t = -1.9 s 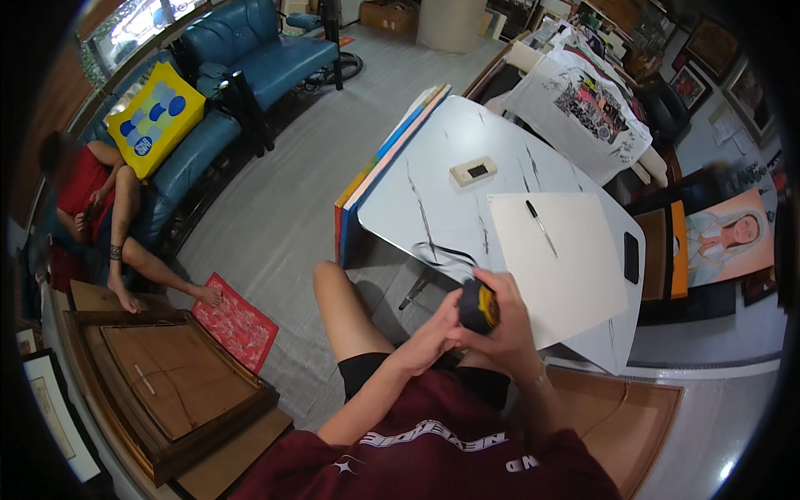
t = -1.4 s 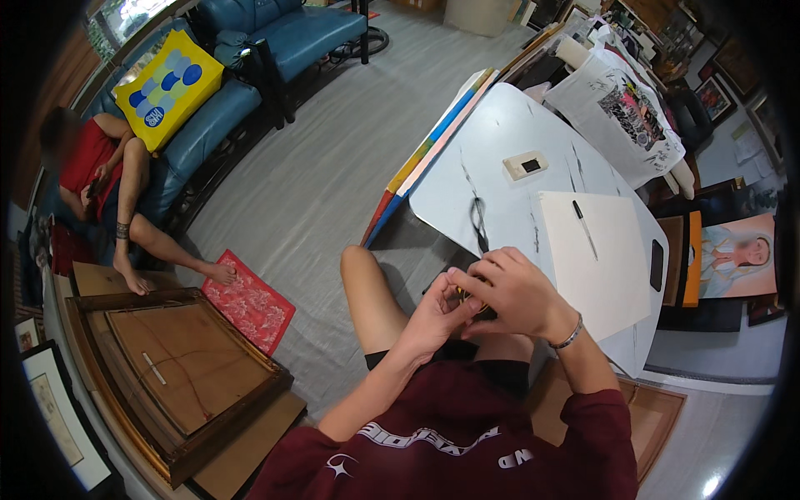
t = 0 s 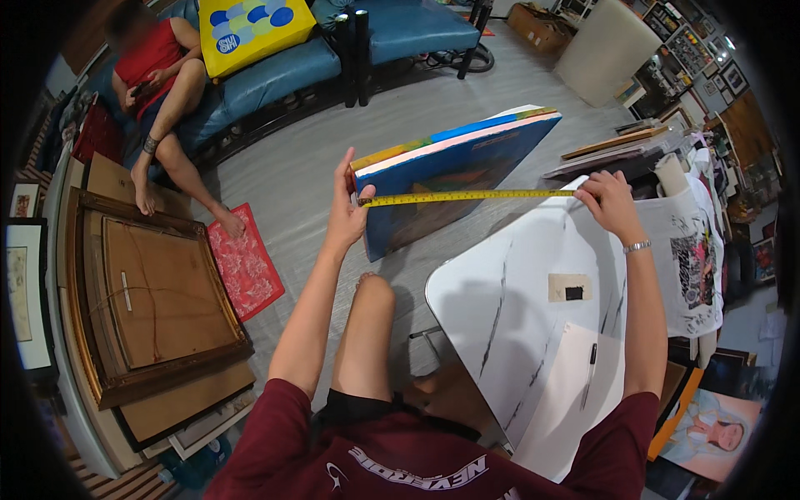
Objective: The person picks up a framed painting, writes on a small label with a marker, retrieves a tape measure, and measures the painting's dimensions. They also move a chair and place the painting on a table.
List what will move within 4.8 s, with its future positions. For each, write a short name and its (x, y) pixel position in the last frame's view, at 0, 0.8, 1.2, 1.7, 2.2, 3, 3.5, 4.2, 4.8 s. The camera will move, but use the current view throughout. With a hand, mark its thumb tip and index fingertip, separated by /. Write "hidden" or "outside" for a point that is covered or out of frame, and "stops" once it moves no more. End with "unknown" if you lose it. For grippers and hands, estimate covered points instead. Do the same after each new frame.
yellow and black tape measure: (595, 195) (562, 135) (562, 117) (556, 116) (554, 118) (640, 171) (680, 352) (628, 353) outside
colorful painting with blue border: (450, 181) (456, 160) (451, 163) (449, 168) (455, 167) (468, 121) outside hidden (582, 296)
left hand: (378, 187)/(354, 152) (345, 184)/(328, 162) (320, 183)/(303, 163) (301, 174)/(289, 156) (323, 165)/(310, 143) (424, 19)/(382, 15) unknown
right hand: (579, 195)/(587, 199) (550, 137)/(555, 138) (550, 117)/(553, 119) (546, 114)/(552, 117) (544, 115)/(551, 117) (628, 168)/(632, 172) (688, 329)/(693, 314) (664, 317)/(622, 294) (602, 475)/(570, 484)

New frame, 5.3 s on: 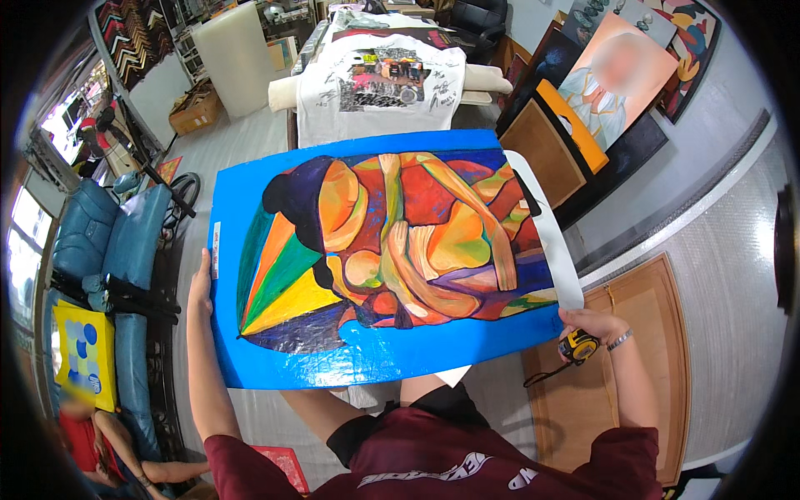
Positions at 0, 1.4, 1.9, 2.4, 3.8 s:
yellow and black tape measure: (578, 345) (517, 430) (543, 403) (556, 418) (549, 421)
colorful painting with blue border: (381, 256) (404, 255) stops
left hand: (205, 248)/(222, 263) (405, 227)/(403, 229) (512, 345)/(512, 324) (512, 353)/(515, 326) (502, 355)/(513, 338)
right hand: (561, 310)/(555, 330) (501, 422)/(501, 419) (534, 376)/(528, 392) (545, 390)/(539, 408) (536, 397)/(530, 415)

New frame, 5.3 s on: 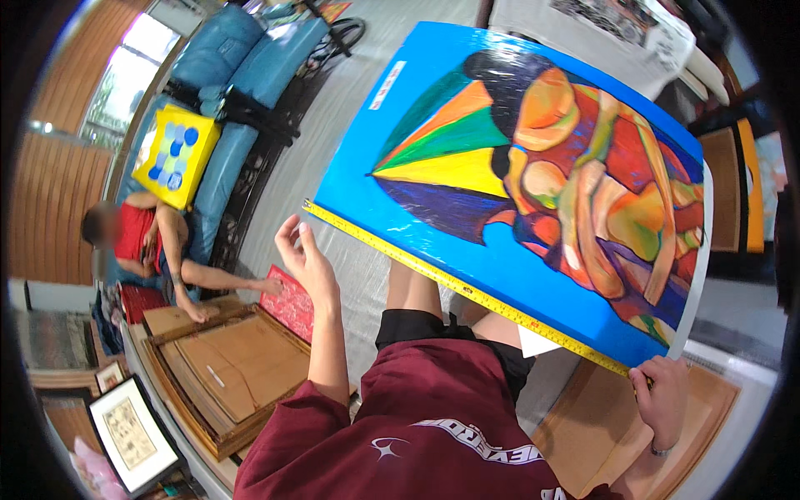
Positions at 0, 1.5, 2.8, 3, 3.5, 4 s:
yellow and black tape measure: (646, 380) (637, 387) (622, 463) (605, 481) outside (573, 497)
left hand: (308, 226)/(302, 218) (278, 200)/(275, 190) (341, 19)/(342, 5) (581, 20)/(569, 6) (680, 129)/(672, 109) (683, 123)/(674, 111)
right hand: (636, 372)/(642, 379) (659, 379)/(664, 392) (599, 457)/(593, 464) (570, 468)/(559, 476) (537, 493)/outside (545, 487)/(532, 498)

